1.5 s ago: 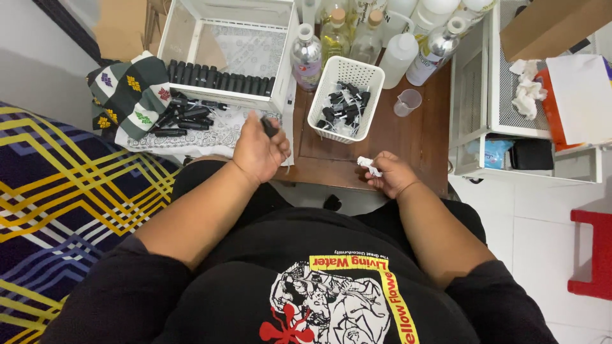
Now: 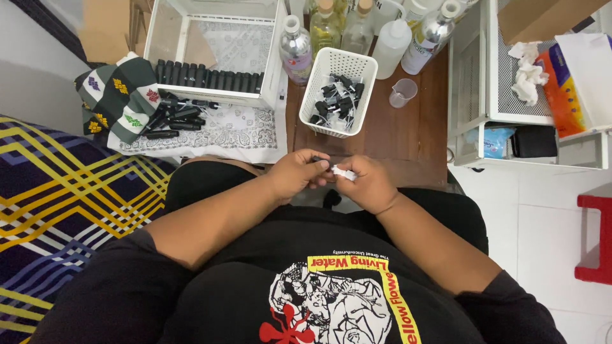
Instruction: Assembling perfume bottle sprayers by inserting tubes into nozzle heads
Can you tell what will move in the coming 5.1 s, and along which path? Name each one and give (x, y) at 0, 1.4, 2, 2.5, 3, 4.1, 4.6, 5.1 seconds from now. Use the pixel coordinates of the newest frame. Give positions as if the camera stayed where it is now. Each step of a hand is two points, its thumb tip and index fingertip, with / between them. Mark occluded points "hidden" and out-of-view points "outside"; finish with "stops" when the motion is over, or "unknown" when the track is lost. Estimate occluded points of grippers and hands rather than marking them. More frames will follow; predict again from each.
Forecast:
crumpled white tissue: (345, 173) (360, 162) (336, 169) (339, 173) (352, 165) hidden (313, 143) (315, 152)
black sprayer head with tube: (323, 165) (287, 133) (321, 167) (314, 162) (288, 144) (295, 151) (308, 151) (298, 153)
left hand: (327, 163)/(329, 159) (283, 127)/(283, 126) (329, 167)/(329, 164) (311, 156)/(312, 158) (286, 140)/(287, 140) (294, 146)/(307, 145) (304, 151)/(311, 149) (301, 153)/(306, 146)
right hand: (334, 176)/(337, 166) (353, 164)/(357, 158) (336, 174)/(333, 162) (338, 176)/(342, 169) (347, 168)/(347, 162) (334, 95)/(351, 115) (314, 149)/(313, 135) (308, 154)/(308, 153)

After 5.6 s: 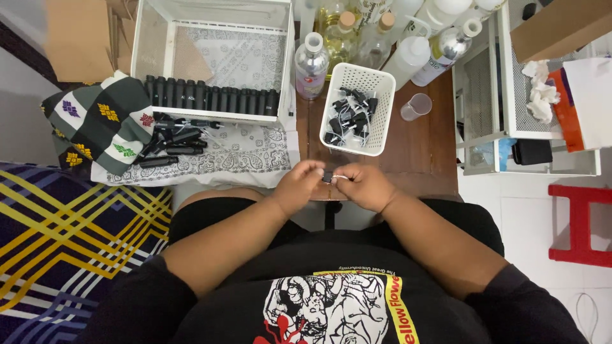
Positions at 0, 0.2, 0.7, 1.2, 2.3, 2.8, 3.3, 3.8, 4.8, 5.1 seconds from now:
crumpled white tissue: (335, 181) (334, 181) (333, 182) (333, 182) (336, 181) (335, 179) (340, 181) (347, 192) (390, 156) (388, 155)
black sprayer head with tube: (327, 177) (328, 179) (327, 178) (326, 176) (329, 177) (328, 176) (331, 177) (336, 187) (343, 128) (344, 131)
left hand: (320, 170)/(322, 164) (325, 178)/(321, 181) (321, 171)/(317, 184) (324, 169)/(321, 178) (323, 175)/(322, 174) (319, 168)/(319, 169) (324, 174)/(322, 166) (332, 193)/(332, 180) (339, 129)/(331, 125) (335, 128)/(326, 122)
right hand: (335, 177)/(332, 176) (333, 179)/(329, 175) (333, 180)/(331, 179) (334, 181)/(332, 179) (333, 180)/(335, 182) (336, 175)/(338, 177) (339, 179)/(340, 180) (347, 188)/(346, 195) (395, 149)/(391, 152) (392, 147)/(389, 150)

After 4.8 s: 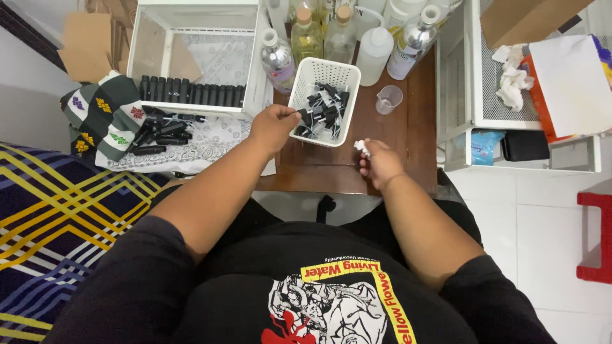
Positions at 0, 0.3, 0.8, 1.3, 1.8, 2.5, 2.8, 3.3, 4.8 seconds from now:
crumpled white tissue: (361, 147) (360, 146) (355, 149) (354, 152) (355, 153) (342, 171) (324, 185) (327, 193) (313, 195)
black sprayer head with tube: hidden hidden hidden hidden hidden (219, 123) (270, 143) (315, 170) (302, 192)
small clear plastic cap: hidden hidden hidden hidden hidden hidden (286, 133) (320, 154) hidden
left hand: (298, 116)/(293, 114) (292, 115)/(289, 111) (162, 129)/(165, 131) (206, 135)/(201, 125) (216, 118)/(213, 121) (193, 119)/(199, 124) (244, 137)/(249, 139) (298, 187)/(302, 169) (302, 178)/(292, 197)
right hand: (366, 140)/(364, 143) (363, 138)/(362, 142) (354, 144)/(355, 145) (354, 148)/(355, 148) (354, 149)/(356, 149) (334, 157)/(336, 164) (315, 161)/(302, 176) (319, 170)/(320, 178) (304, 198)/(318, 189)

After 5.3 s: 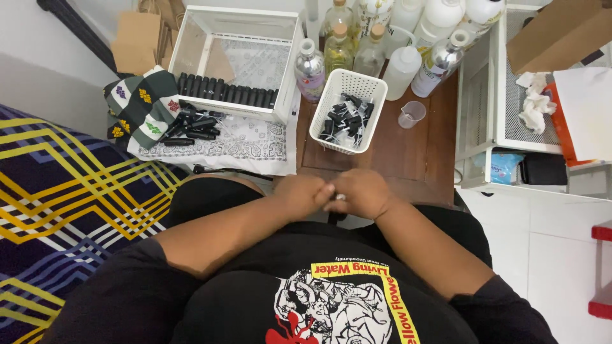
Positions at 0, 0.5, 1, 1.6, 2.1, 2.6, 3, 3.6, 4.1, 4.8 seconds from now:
crumpled white tissue: (340, 197) hidden hidden (386, 155) (376, 154) (341, 176) (336, 179) (330, 179) stops
black sprayer head with tube: (333, 191) (352, 173) (382, 153) (375, 155) stops
small clear plastic cap: hidden hidden hidden (309, 154) (316, 161) (324, 178) (324, 177) (323, 177) hidden hidden
left hand: (333, 184)/(317, 199) (304, 158)/(307, 184) (288, 153)/(297, 163) (307, 157)/(308, 156) (315, 164)/(314, 158) (330, 186)/(326, 177) (328, 180)/(326, 176) (324, 177)/(326, 178) (327, 182)/(325, 179) (330, 183)/(330, 177)
right hand: (328, 204)/(336, 193) (349, 179)/(354, 167) (375, 156)/(388, 159) (389, 143)/(391, 147) (373, 153)/(374, 147) (337, 181)/(337, 172) (336, 182)/(334, 172) (331, 183)/(330, 178) (330, 183)/(332, 177) (334, 180)/(335, 174)

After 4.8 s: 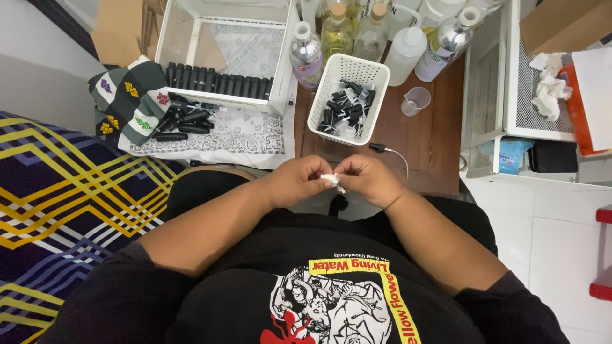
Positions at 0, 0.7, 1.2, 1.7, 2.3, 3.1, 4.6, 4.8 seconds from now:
crumpled white tissue: (331, 181) (339, 189) (339, 180) (345, 189) (344, 184) (392, 139) (390, 150) (369, 166)
black sprayer head with tube: (378, 147) (378, 147) (378, 147) (378, 147) (378, 147) (378, 147) (330, 164) (327, 159)
left hand: (331, 182)/(330, 176) (331, 184)/(328, 182) (335, 177)/(335, 176) (338, 190)/(341, 182) (347, 188)/(339, 181) (328, 134)/(323, 126) (331, 164)/(337, 165) (329, 162)/(334, 165)
right hand: (335, 177)/(336, 171) (330, 181)/(331, 183) (337, 182)/(340, 180) (335, 183)/(336, 188) (343, 179)/(341, 182) (399, 141)/(397, 145) (393, 152)/(393, 153) (370, 166)/(370, 166)

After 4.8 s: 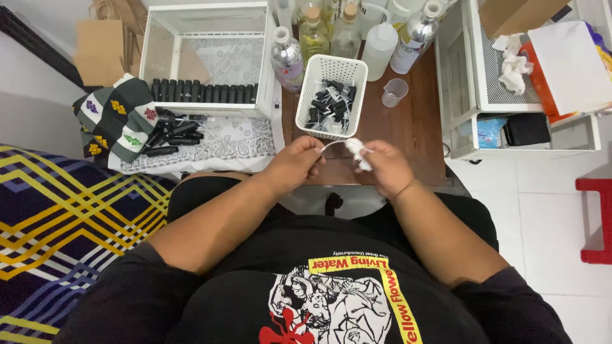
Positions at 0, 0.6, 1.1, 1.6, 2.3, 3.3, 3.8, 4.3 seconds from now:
crumpled white tissue: (359, 153) (331, 167) (332, 159) (343, 153) (370, 138) (362, 138) (347, 158) (339, 170)
black sprayer head with tube: (318, 153) (321, 162) (323, 160) (328, 162) (313, 159) (316, 172) (307, 154) (311, 163)
left hand: (320, 151)/(325, 154) (324, 162)/(324, 166) (326, 157)/(326, 166) (329, 157)/(328, 163) (317, 155)/(316, 158) (319, 164)/(321, 167) (300, 145)/(310, 138) (303, 154)/(312, 147)
right hand: (359, 153)/(359, 152) (328, 168)/(331, 154) (333, 157)/(332, 153) (342, 147)/(343, 151) (372, 137)/(371, 135) (363, 138)/(361, 134) (346, 160)/(341, 149) (342, 175)/(333, 160)

